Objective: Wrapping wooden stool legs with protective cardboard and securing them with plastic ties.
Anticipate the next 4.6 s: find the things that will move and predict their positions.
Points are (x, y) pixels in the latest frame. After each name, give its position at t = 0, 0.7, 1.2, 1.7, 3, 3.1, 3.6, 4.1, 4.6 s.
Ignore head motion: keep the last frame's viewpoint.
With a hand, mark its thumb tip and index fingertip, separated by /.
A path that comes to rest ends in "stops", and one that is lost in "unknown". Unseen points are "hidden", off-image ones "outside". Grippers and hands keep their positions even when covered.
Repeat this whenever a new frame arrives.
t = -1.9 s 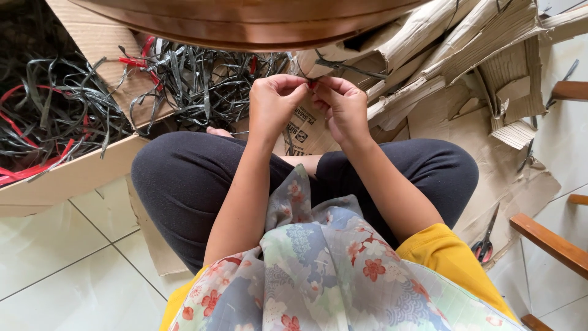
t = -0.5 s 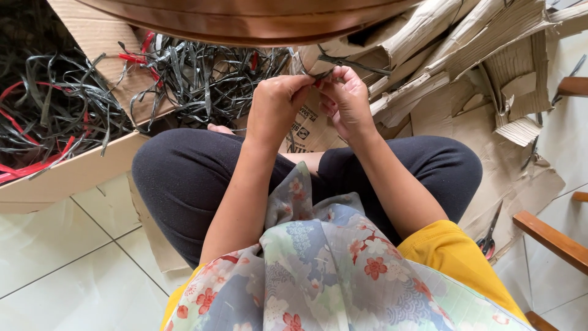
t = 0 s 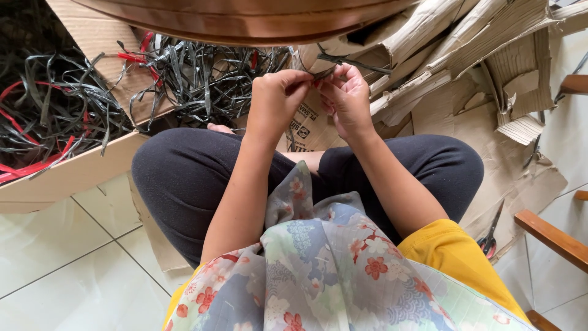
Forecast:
black plastic tie: (316, 77) (316, 76) (315, 76) (317, 76) (301, 77) stops
black plastic tie: hidden hidden hidden hidden hidden hidden (252, 108) (327, 102) (334, 123)
left hand: (307, 84)/(314, 78) (308, 84)/(315, 77) (308, 84)/(309, 78) (312, 88)/(312, 83) (249, 99)/(241, 74) (222, 104)/(215, 81) (226, 111)/(229, 96) (291, 104)/(296, 109) (291, 103)/(289, 113)
right hand: (315, 83)/(335, 73) (315, 80)/(335, 77) (318, 82)/(338, 76) (320, 81)/(328, 74) (307, 123)/(308, 119) (305, 125)/(305, 119) (270, 119)/(269, 116) (386, 91)/(383, 92) (380, 140)/(381, 143)

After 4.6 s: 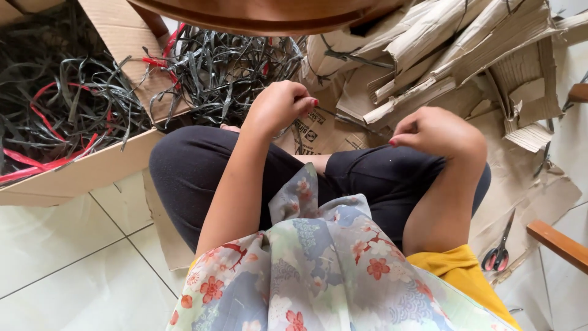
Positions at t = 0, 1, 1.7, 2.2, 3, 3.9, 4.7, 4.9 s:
black plastic tie: (351, 123) (385, 99) (434, 48) (373, 51) (342, 64) (320, 98) (316, 105) (320, 121)
tangled bunch of black plastic ties: (234, 72) (234, 72) (230, 65) (208, 60) (218, 74) stops
left hand: (311, 103)/(308, 112) (296, 107)/(285, 80) (288, 87)/(302, 54) (258, 46)/(259, 36) (298, 78)/(301, 78) (328, 105)/(324, 99) (324, 112)/(321, 105) (319, 117)/(318, 112)
right hand: (396, 141)/(396, 145) (397, 110)/(396, 111) (438, 58)/(438, 52) (378, 39)/(375, 43) (343, 68)/(346, 72) (327, 128)/(327, 130) (324, 111)/(325, 106) (328, 103)/(331, 100)

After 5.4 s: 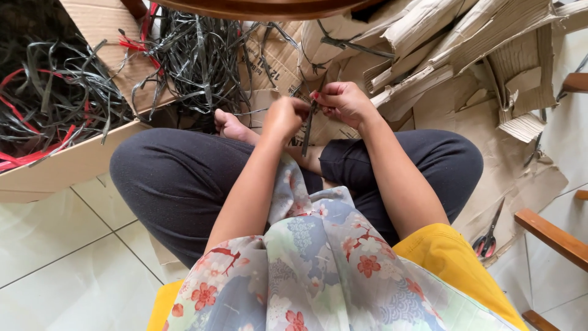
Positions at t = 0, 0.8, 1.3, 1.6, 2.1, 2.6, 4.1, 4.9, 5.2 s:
black plastic tie: (311, 115) (314, 92) (314, 88) (314, 90) (306, 95) (302, 90) (303, 78) (307, 77) (310, 76)
left hand: (300, 114)/(312, 111) (306, 85)/(303, 80) (311, 96)/(309, 86) (305, 96)/(308, 89) (298, 99)/(295, 97) (273, 61)/(289, 66) (305, 82)/(304, 79) (310, 80)/(305, 74) (308, 80)/(305, 73)
right hand: (314, 97)/(321, 97) (318, 104)/(323, 102) (316, 91)/(319, 80) (324, 77)/(325, 73) (319, 95)/(318, 100) (318, 113)/(320, 110) (317, 101)/(323, 102) (306, 90)/(307, 90) (315, 78)/(321, 75)

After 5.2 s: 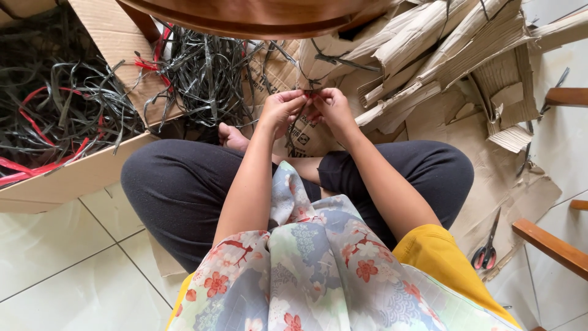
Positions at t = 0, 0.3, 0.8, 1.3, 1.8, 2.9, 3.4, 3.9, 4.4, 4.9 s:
round wooden stool: (262, 17) (262, 17) (262, 17) (262, 17) (262, 17) (262, 17) (262, 17) (262, 17) (262, 17) outside
left hand: (307, 98)/(304, 92) (304, 96)/(302, 94) (300, 97)/(300, 94) (303, 101)/(305, 100) (301, 95)/(302, 94) (302, 94)/(300, 95) (296, 99)/(297, 99) (294, 101)/(295, 102) (295, 102)/(294, 92) (304, 118)/(229, 91)
right hand: (313, 96)/(319, 93) (308, 99)/(308, 95) (305, 101)/(304, 96) (309, 96)/(311, 94) (307, 97)/(318, 91) (313, 101)/(311, 93) (321, 98)/(314, 94) (326, 85)/(322, 82) (316, 84)/(339, 55) (315, 80)/(325, 68)

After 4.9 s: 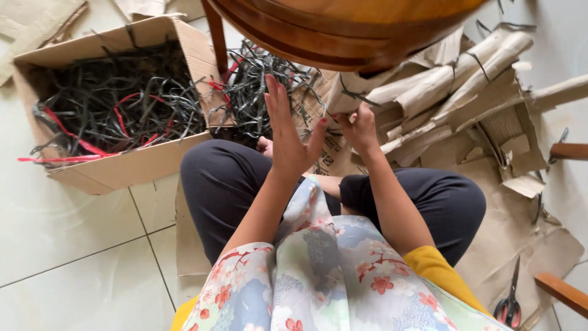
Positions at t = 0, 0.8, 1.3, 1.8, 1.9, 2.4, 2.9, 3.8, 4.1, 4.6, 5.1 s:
round wooden stool: (345, 29) outside outside (323, 3) (305, 7) (300, 49) (308, 53) (397, 47) (391, 38) (448, 24) (483, 28)
left hand: (325, 115)/(280, 83) (328, 60)/(270, 22) (319, 103)/(281, 66) (351, 163)/(318, 133) (361, 172)/(350, 137) (381, 174)/(385, 140) (357, 176)/(358, 146) (328, 152)/(291, 124) (305, 145)/(276, 111) (311, 135)/(295, 95) (321, 115)/(302, 73)
right hand: (336, 116)/(345, 108) (328, 118)/(336, 118) (308, 123)/(316, 117) (296, 132)/(301, 115) (339, 110)/(344, 107) (370, 82)/(405, 71) (382, 95)/(409, 86) (396, 104)/(401, 97) (394, 102)/(405, 88) (405, 110)/(430, 100) (402, 121)/(433, 115)

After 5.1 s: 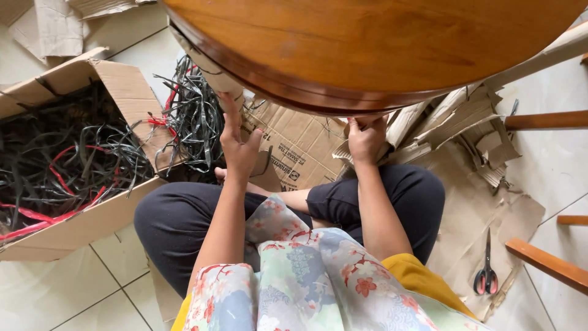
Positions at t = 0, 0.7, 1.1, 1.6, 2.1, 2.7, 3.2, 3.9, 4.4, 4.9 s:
round wooden stool: (363, 48) (333, 87) (333, 87) (333, 87) (333, 87) (350, 42) (407, 48) (386, 54) (372, 61) (372, 61)
long flat cardboard strip: hidden (340, 156) (335, 155) (373, 189) (395, 143) (354, 127) (374, 134) (335, 147) (326, 153) (343, 146)
left hand: (259, 131)/(227, 92) (293, 152)/(266, 110) (320, 182)/(326, 146) (356, 191)/(344, 188) (329, 146)/(320, 125) (277, 113)/(291, 97) (317, 81)/(332, 73) (239, 76)/(271, 70) (266, 100)/(276, 101) (325, 140)/(323, 135)
right hand: (348, 118)/(375, 109) (338, 154)/(357, 137) (342, 162)/(337, 157) (372, 254)/(373, 181) (453, 125)/(457, 117) (399, 104)/(421, 85) (425, 114)/(455, 98) (368, 131)/(378, 121) (354, 133)/(361, 132) (369, 134)/(375, 127)

